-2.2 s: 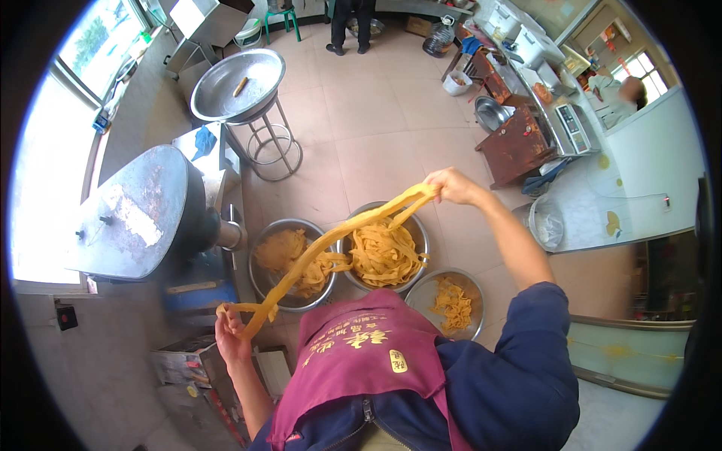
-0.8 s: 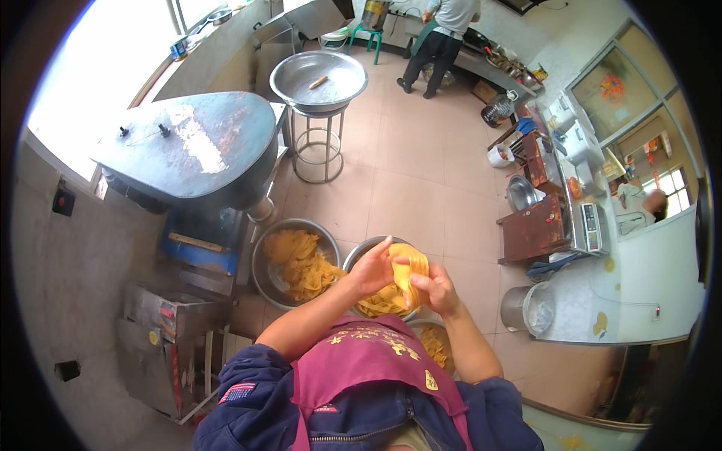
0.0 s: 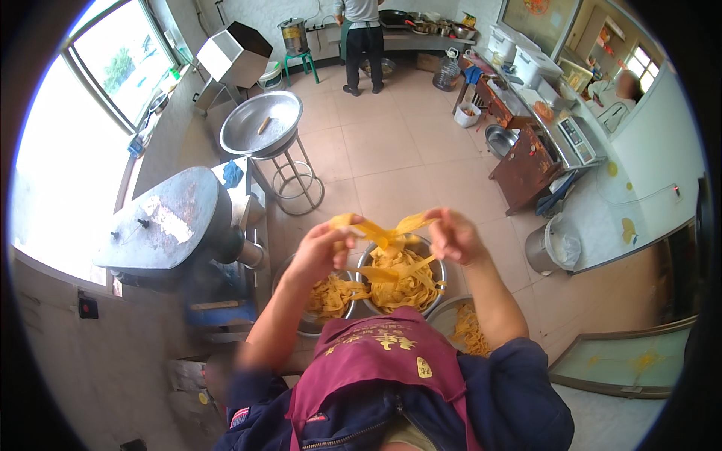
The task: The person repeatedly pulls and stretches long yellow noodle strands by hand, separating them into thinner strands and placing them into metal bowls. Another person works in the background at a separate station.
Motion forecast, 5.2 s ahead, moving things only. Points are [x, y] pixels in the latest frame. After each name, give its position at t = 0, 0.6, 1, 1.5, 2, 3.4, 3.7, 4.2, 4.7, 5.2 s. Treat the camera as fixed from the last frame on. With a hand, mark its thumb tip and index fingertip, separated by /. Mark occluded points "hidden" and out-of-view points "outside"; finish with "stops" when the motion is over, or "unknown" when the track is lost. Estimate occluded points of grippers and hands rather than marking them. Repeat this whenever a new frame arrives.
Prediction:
bunch of long yellow noodle strands: [386, 236] [394, 227] [399, 246] [380, 222] [425, 228] [437, 213] [447, 192] [465, 178] [481, 193] [470, 205]
left hand: [345, 228]/[358, 219] [241, 248]/[253, 224] [256, 244]/[268, 222] [373, 207]/[391, 160] [392, 208]/[412, 219] [387, 266]/[396, 251] [382, 278]/[390, 257] [378, 282]/[386, 269] [376, 277]/[386, 277] [376, 265]/[404, 276]
right hand: [450, 206]/[421, 218] [569, 211]/[555, 216] [576, 218]/[566, 204] [408, 267]/[397, 230] [460, 231]/[434, 179] [467, 236]/[462, 172] [485, 224]/[482, 140] [510, 210]/[521, 98] [530, 218]/[532, 121] [517, 218]/[509, 138]

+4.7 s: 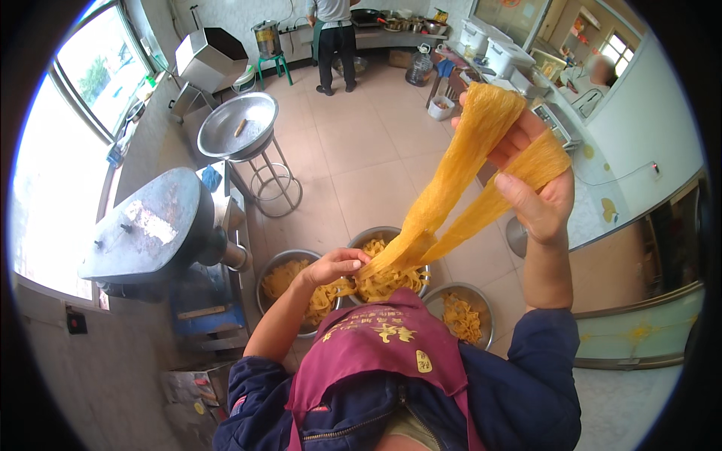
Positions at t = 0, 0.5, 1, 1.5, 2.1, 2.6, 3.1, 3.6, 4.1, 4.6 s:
bunch of long yellow noodle strands: [457, 169] [448, 179] [449, 189] [446, 184] [441, 179] [420, 190] [395, 240] [377, 240] [404, 204] [412, 209]
left hand: [361, 264]/[370, 265] [360, 248]/[389, 259] [376, 242]/[404, 247] [398, 250]/[420, 237] [412, 232]/[426, 241] [367, 145]/[405, 144] [151, 198]/[159, 165] [274, 237]/[294, 222] [392, 212]/[376, 206] [357, 226]/[398, 233]
right hand: [506, 177]/[499, 91] [494, 182]/[479, 111] [484, 187]/[471, 125] [474, 190]/[463, 132] [465, 199]/[452, 143] [430, 208]/[414, 197] [548, 195]/[535, 195] [506, 207]/[474, 171] [430, 207]/[392, 186] [456, 202]/[391, 187]

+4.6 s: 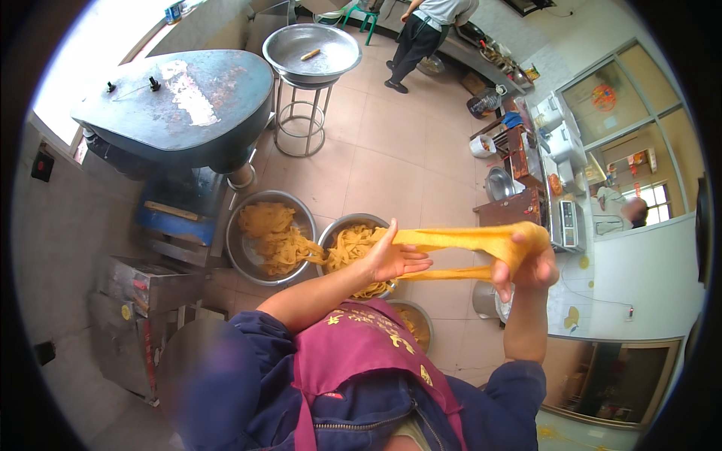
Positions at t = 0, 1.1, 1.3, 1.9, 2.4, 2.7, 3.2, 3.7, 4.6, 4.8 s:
bunch of long yellow noodle strands: [474, 241] [377, 216] [401, 209] [430, 245] [432, 254] [431, 263] [430, 271] [428, 267] [438, 259] [444, 253]
left hand: [394, 218]/[423, 244] [385, 218]/[395, 206] [409, 242]/[420, 237] [424, 253]/[425, 255] [434, 275]/[427, 274] [431, 290]/[431, 286] [425, 294]/[419, 287] [406, 286]/[407, 285] [423, 291]/[425, 283] [425, 271]/[429, 270]
right hand: [550, 275]/[509, 230] [420, 248]/[417, 242] [427, 234]/[432, 209] [457, 249]/[448, 244] [448, 265]/[459, 248] [442, 274]/[444, 256] [447, 268]/[451, 262] [461, 263]/[460, 258] [447, 272]/[439, 260] [455, 270]/[442, 263]

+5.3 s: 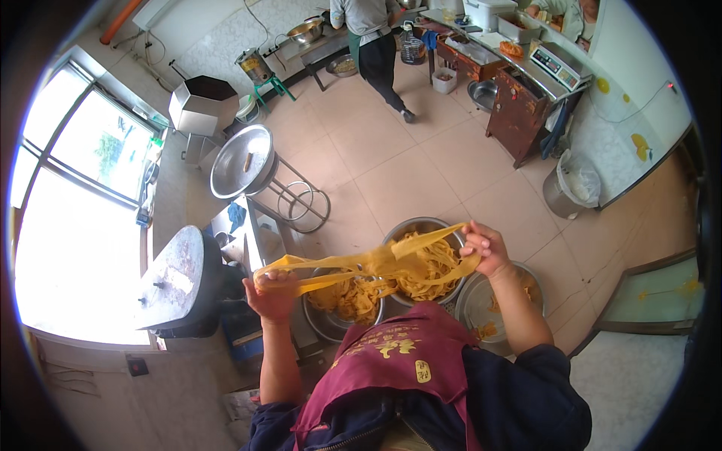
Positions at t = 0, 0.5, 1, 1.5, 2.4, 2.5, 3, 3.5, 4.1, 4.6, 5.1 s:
bunch of long yellow noodle strands: [378, 263] [368, 253] [342, 262] [374, 269] [400, 278] [404, 285] [375, 265] [372, 265] [402, 263] [385, 273] [376, 266]
left hand: [244, 279]/[263, 282] [239, 294]/[258, 292] [316, 280]/[341, 257] [357, 312]/[369, 302] [377, 292]/[378, 295] [363, 297]/[364, 301] [272, 300]/[283, 304] [318, 282]/[333, 277] [381, 284]/[392, 277] [374, 271]/[377, 269] [356, 290]/[355, 291]
right hand: [476, 221]/[469, 229] [537, 195]/[525, 187] [403, 258]/[386, 260] [395, 251]/[380, 229] [413, 273]/[414, 286] [430, 252]/[428, 270] [504, 214]/[487, 224] [422, 260]/[398, 248] [388, 258]/[375, 248] [376, 279]/[362, 260] [407, 230]/[385, 210]

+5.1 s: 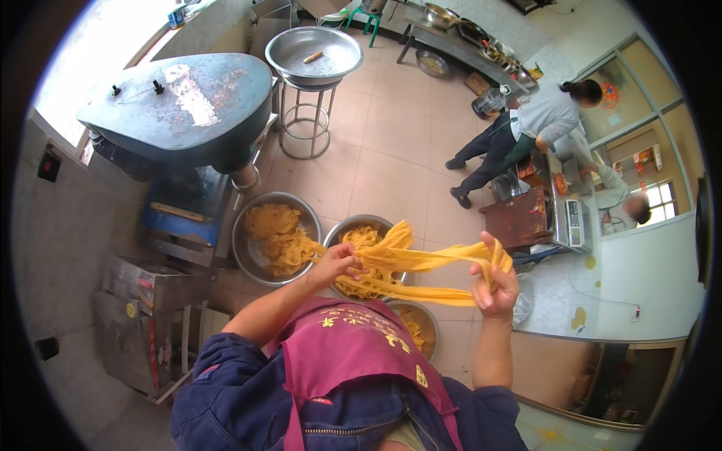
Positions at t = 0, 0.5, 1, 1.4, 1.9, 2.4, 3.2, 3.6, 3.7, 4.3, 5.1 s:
bunch of long yellow noodle strands: [420, 259] [445, 246] [440, 243] [442, 266] [456, 231] [426, 219] [471, 246] [481, 243] [477, 244] [465, 255] [455, 250]
left hand: [359, 258]/[356, 258] [379, 266]/[381, 260] [408, 262]/[416, 241] [368, 265]/[374, 256] [386, 239]/[423, 254] [428, 209]/[436, 189] [445, 261]/[459, 257] [457, 254]/[461, 251] [454, 255]/[457, 252] [432, 264]/[435, 270] [356, 260]/[367, 260]
right hand: [500, 265]/[485, 234] [493, 239]/[468, 211] [502, 242]/[469, 214] [527, 260]/[496, 236] [492, 254]/[459, 235] [444, 263]/[429, 267] [540, 266]/[508, 272] [538, 245]/[528, 227] [506, 250]/[510, 223] [493, 236]/[493, 226] [540, 243]/[530, 229]

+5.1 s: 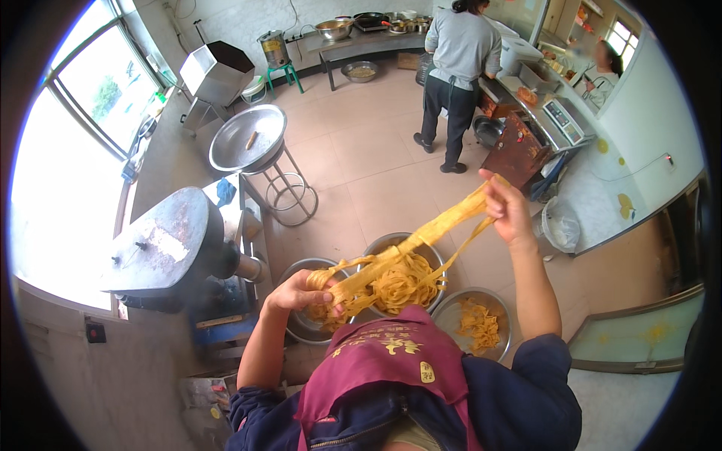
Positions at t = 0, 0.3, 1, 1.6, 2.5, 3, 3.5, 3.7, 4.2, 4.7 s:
bunch of long yellow noodle strands: [408, 244] [374, 253] [396, 279] [395, 273] [403, 269] [406, 265] [424, 274] [410, 259] [408, 259] [414, 267]
left hand: [328, 298]/[340, 294] [359, 292]/[363, 285] [376, 307]/[380, 304] [387, 312]/[403, 304] [304, 315]/[319, 307] [280, 313]/[289, 308] [312, 319]/[339, 289] [334, 307]/[357, 280] [412, 268]/[411, 257] [391, 260]/[397, 262]
right hand: [498, 179]/[483, 172] [403, 248]/[395, 231] [416, 250]/[408, 251] [397, 267]/[391, 256] [485, 228]/[477, 223] [505, 217]/[486, 232] [506, 236]/[481, 263] [505, 238]/[484, 274] [449, 279]/[460, 291] [463, 280]/[472, 294]

